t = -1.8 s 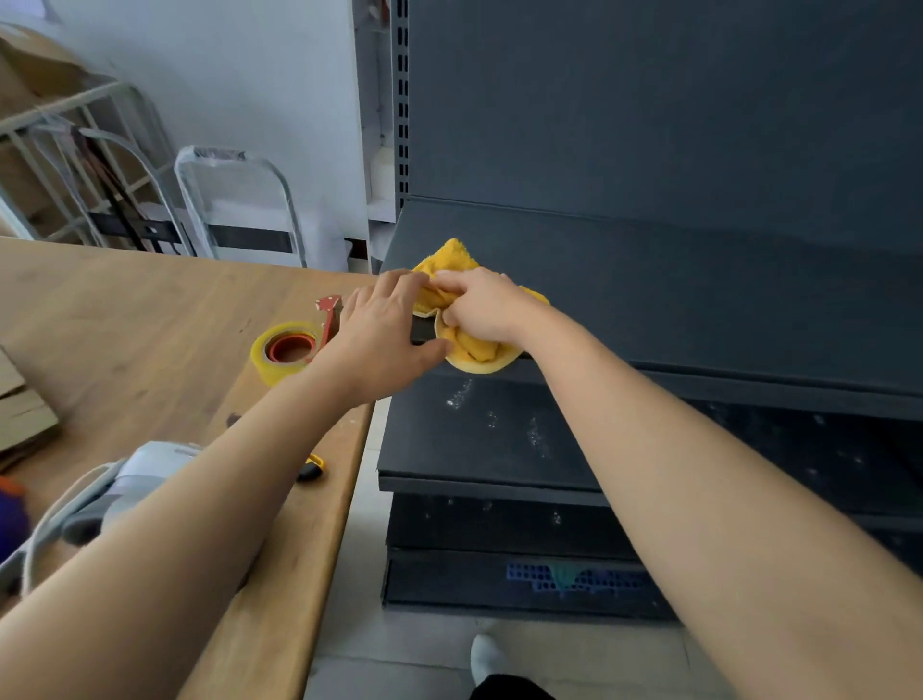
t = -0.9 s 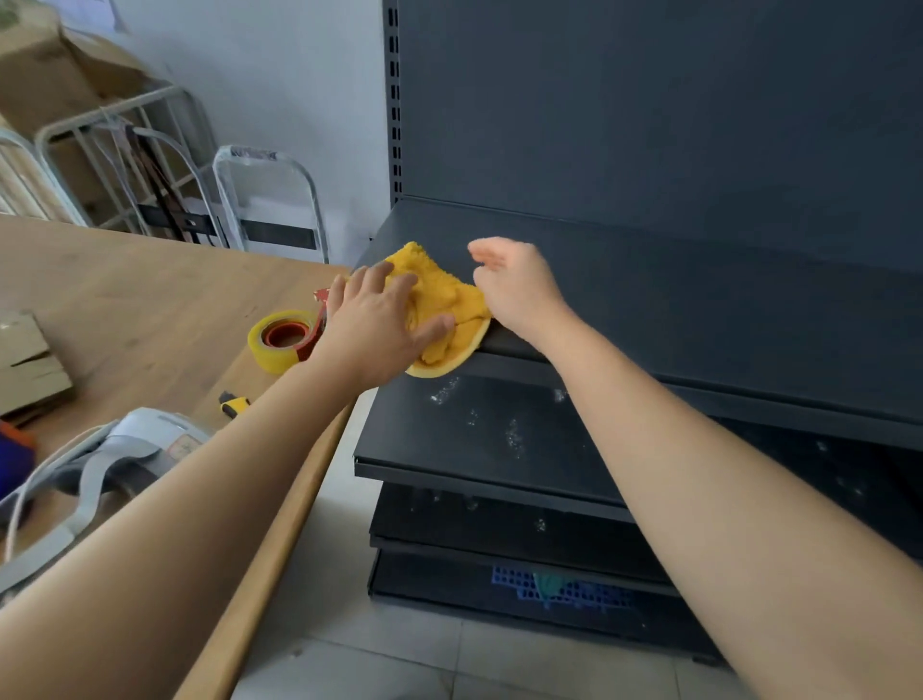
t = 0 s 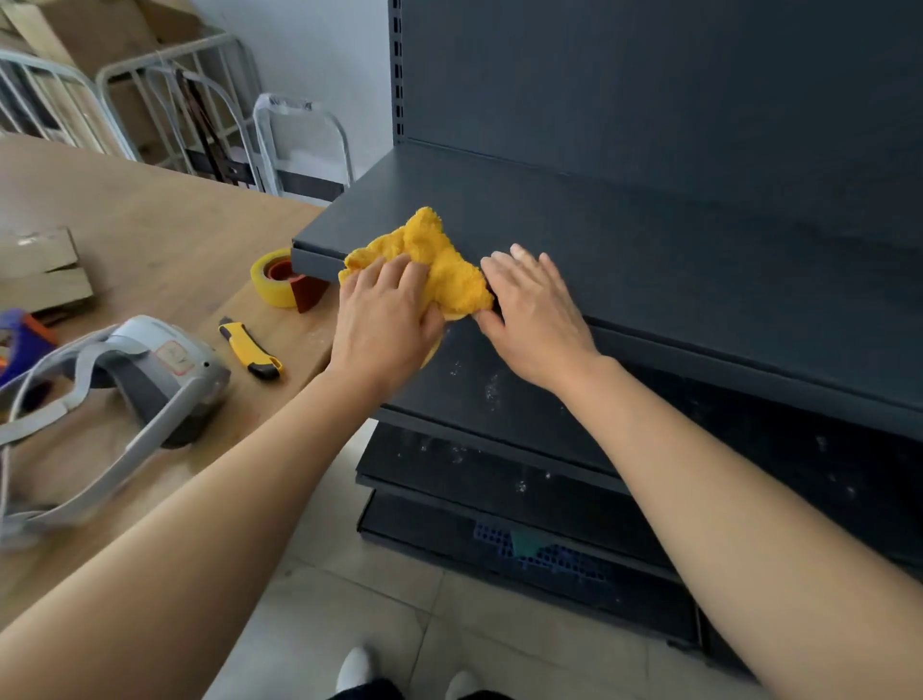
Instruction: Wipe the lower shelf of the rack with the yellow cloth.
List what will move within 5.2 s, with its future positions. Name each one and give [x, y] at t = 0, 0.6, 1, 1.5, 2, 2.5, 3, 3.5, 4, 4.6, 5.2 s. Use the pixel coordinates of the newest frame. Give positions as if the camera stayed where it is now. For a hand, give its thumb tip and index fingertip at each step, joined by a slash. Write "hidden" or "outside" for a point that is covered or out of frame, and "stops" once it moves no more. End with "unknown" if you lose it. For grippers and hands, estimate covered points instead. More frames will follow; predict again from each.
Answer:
yellow cloth: [420, 276] [405, 388] [407, 375] [485, 399] [399, 361] [513, 381] [450, 343] [570, 385] [514, 392] [566, 410] [552, 354]
left hand: [441, 301]/[418, 284] [397, 387]/[392, 384] [421, 384]/[407, 373] [511, 420]/[497, 389] [422, 372]/[404, 359] [531, 404]/[528, 368] [476, 351]/[455, 328] [587, 405]/[586, 372] [533, 415]/[528, 380] [581, 430]/[578, 394] [577, 366]/[565, 339]
right hand: [475, 302]/[483, 255] [487, 415]/[498, 367] [505, 416]/[519, 377] [516, 447]/[540, 411] [491, 423]/[514, 388] [527, 430]/[565, 394] [531, 426]/[568, 389] [588, 436]/[633, 408] [587, 447]/[626, 415] [628, 450]/[655, 421] [619, 424]/[642, 398]

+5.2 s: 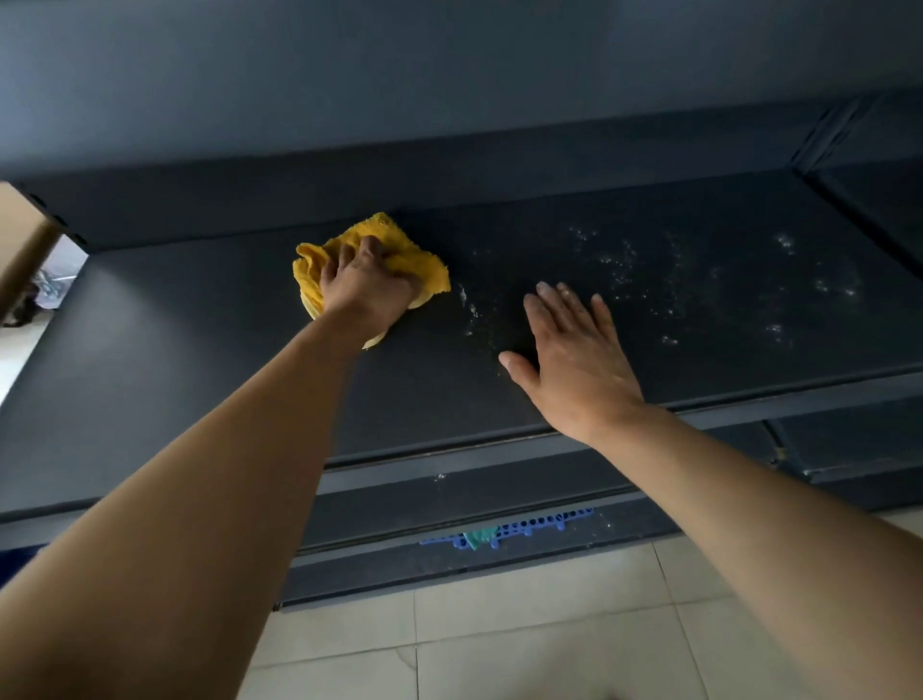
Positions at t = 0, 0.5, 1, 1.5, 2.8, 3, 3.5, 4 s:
yellow cloth: [369, 274] [482, 305] [479, 353] [682, 344] [374, 266] [407, 250] [606, 256] [658, 305]
left hand: [415, 277]/[383, 242] [513, 329]/[511, 282] [521, 382]/[502, 322] [740, 372]/[706, 305] [413, 265]/[374, 235] [445, 253]/[420, 220] [648, 272]/[632, 236] [702, 327]/[676, 277]
right hand: [507, 343]/[529, 284] [542, 355]/[574, 294] [593, 390]/[627, 316] [788, 378]/[788, 309] [556, 340]/[573, 278] [564, 333]/[582, 274] [692, 317]/[712, 268] [793, 327]/[789, 269]

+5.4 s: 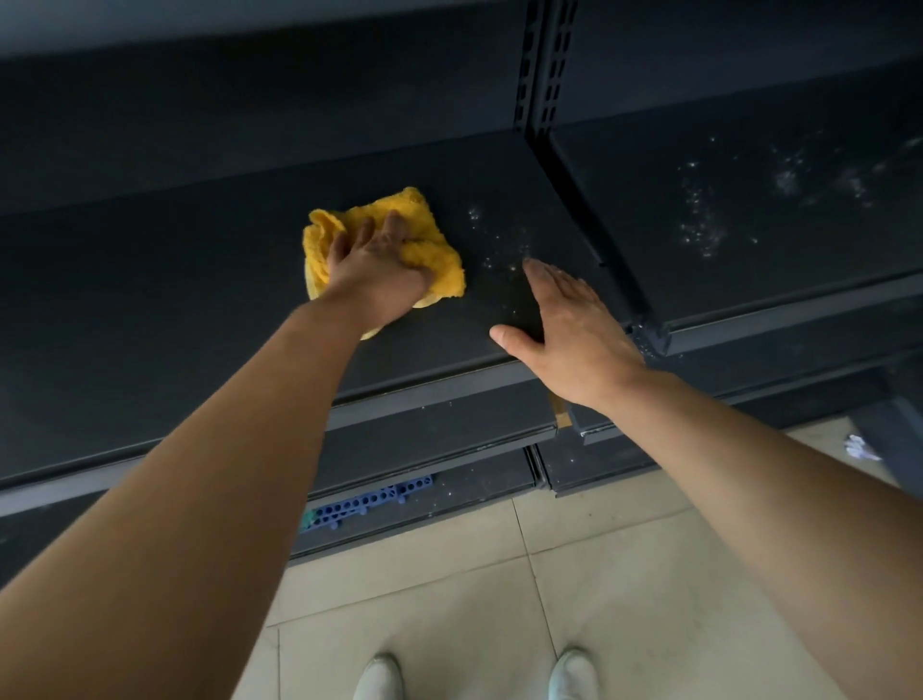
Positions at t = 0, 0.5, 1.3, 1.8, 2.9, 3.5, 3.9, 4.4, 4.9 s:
yellow cloth: [382, 254] [387, 250] [522, 224] [510, 300] [657, 275] [785, 237] [689, 236] [741, 214] [701, 172]
left hand: [426, 268]/[405, 212] [422, 270]/[411, 224] [552, 240]/[558, 206] [543, 321]/[546, 285] [708, 290]/[671, 240] [838, 250]/[795, 190] [737, 244]/[686, 192] [789, 226]/[751, 170] [741, 176]/[709, 131]
right hand: [492, 323]/[526, 253] [483, 311]/[527, 216] [572, 296]/[620, 215] [602, 351]/[619, 232] [781, 289]/[781, 223] [878, 259]/[873, 201] [850, 243]/[858, 172] [868, 213]/[868, 153] [853, 206]/[863, 145]

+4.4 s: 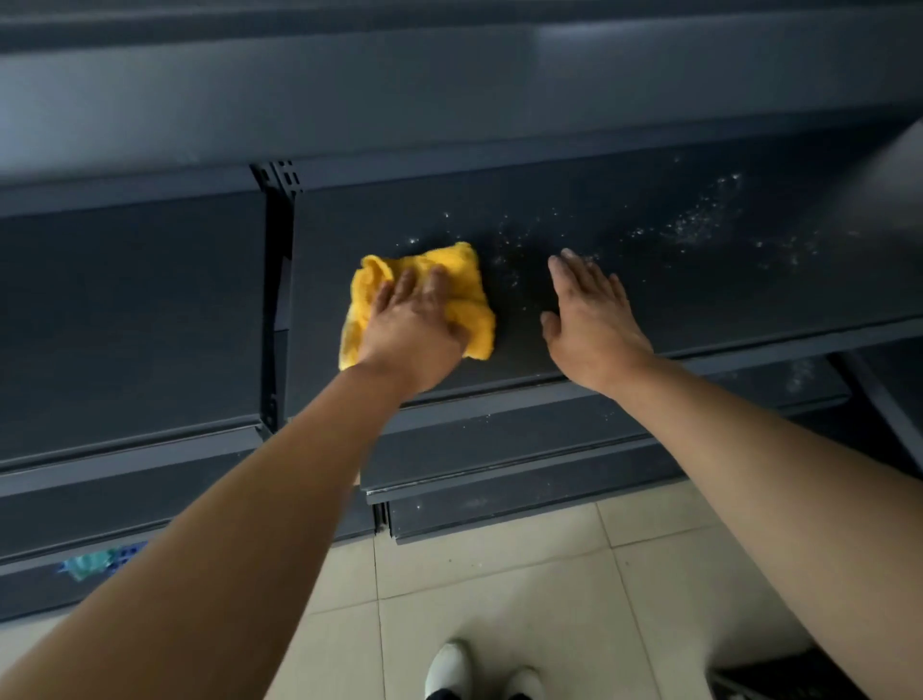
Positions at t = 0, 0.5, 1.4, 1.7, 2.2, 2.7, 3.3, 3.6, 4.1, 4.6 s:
yellow cloth: [418, 302] [409, 252] [443, 328] [566, 314] [578, 298] [471, 236] [629, 219] [610, 243] [757, 251] [717, 275]
left hand: [459, 319]/[438, 257] [441, 259]/[425, 210] [489, 340]/[458, 280] [613, 330]/[584, 266] [620, 312]/[590, 251] [508, 242]/[472, 203] [669, 232]/[652, 183] [650, 259]/[628, 208] [804, 274]/[782, 210] [759, 299]/[736, 235]
right hand: [544, 310]/[554, 248] [537, 300]/[558, 238] [642, 316]/[647, 254] [695, 314]/[702, 250] [718, 306]/[722, 251] [626, 274]/[636, 220] [729, 269]/[740, 224] [750, 268]/[760, 218] [840, 270]/[847, 221] [848, 278]/[864, 217]

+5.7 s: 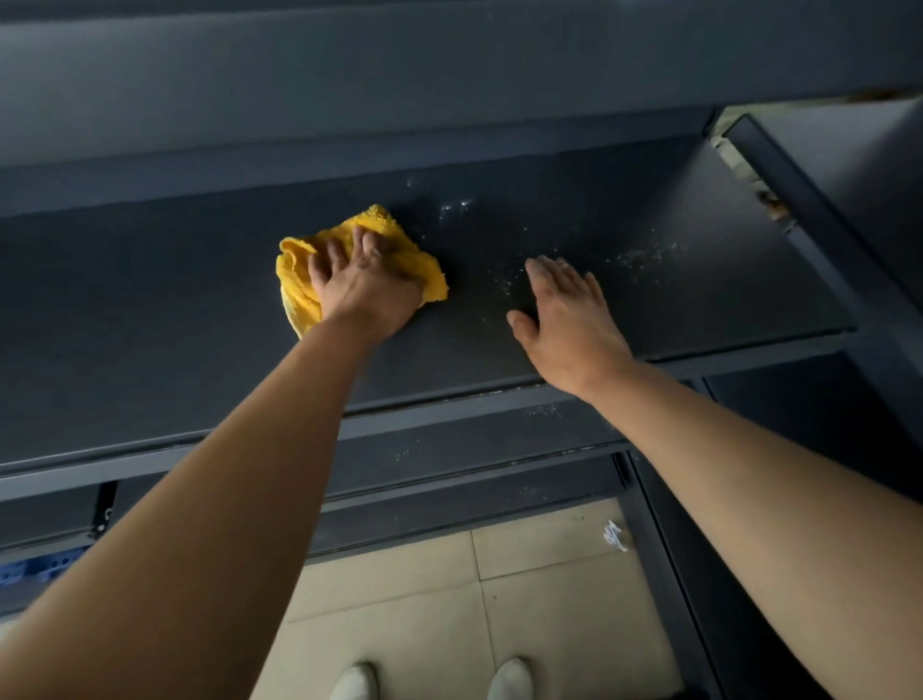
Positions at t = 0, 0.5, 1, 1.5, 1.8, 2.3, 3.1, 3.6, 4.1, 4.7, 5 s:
yellow cloth: [359, 270] [458, 247] [431, 203] [534, 267] [421, 303] [596, 306] [589, 240] [669, 271] [682, 217] [776, 295] [684, 316]
left hand: [407, 276]/[364, 224] [487, 264]/[483, 208] [453, 215]/[446, 169] [562, 288]/[577, 254] [459, 327]/[449, 260] [638, 330]/[622, 266] [626, 261]/[604, 203] [705, 297]/[703, 233] [716, 235]/[714, 187] [814, 342]/[833, 276] [714, 353]/[726, 315]
right hand: [513, 307]/[530, 251] [552, 284]/[574, 240] [541, 267]/[560, 220] [644, 303]/[658, 261] [597, 312]/[613, 265] [690, 324]/[708, 279] [720, 298]/[751, 249] [781, 310]/[805, 246] [777, 292]/[809, 233] [890, 293]/[906, 224] [810, 302]/[808, 234]

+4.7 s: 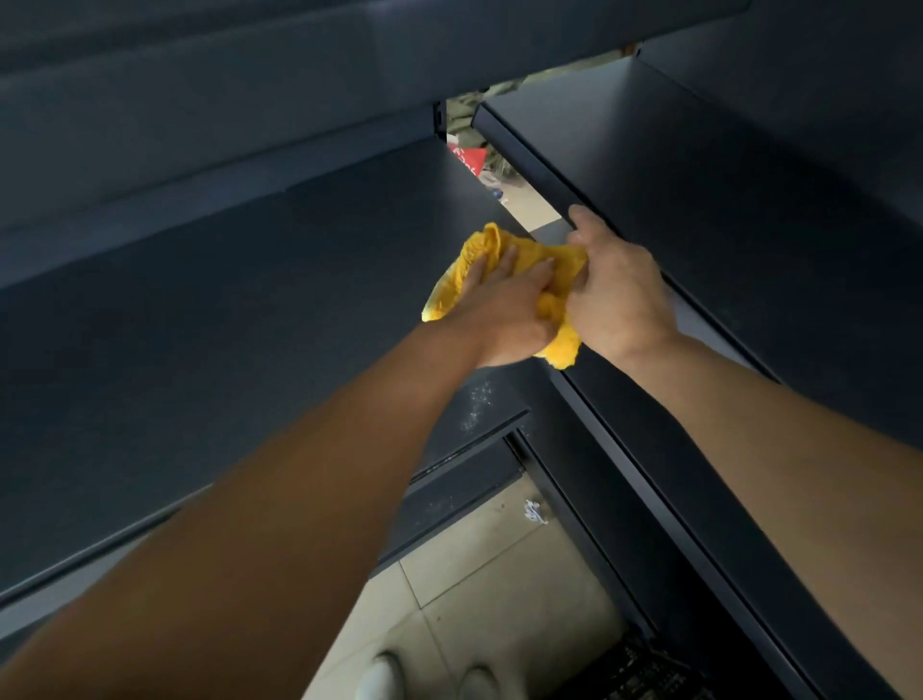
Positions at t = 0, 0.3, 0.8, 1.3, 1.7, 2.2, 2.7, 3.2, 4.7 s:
yellow cloth: [512, 286] [428, 334] [120, 432] outside [26, 344] [204, 293] [202, 420] [114, 528] [341, 465]
left hand: [550, 323]/[555, 254] [459, 365]/[470, 320] [166, 454]/[175, 393] outside [73, 344]/[39, 293] [243, 301]/[230, 249] [243, 445]/[259, 398] [158, 566]/[179, 502] [310, 478]/[319, 443]
right hand: [581, 266]/[577, 199] [514, 295]/[497, 229] [217, 393]/[231, 324] [74, 456]/[102, 361] [158, 406]/[173, 319] [256, 358]/[267, 312] [268, 411]/[277, 350] [187, 509]/[203, 440] [318, 484]/[318, 437]

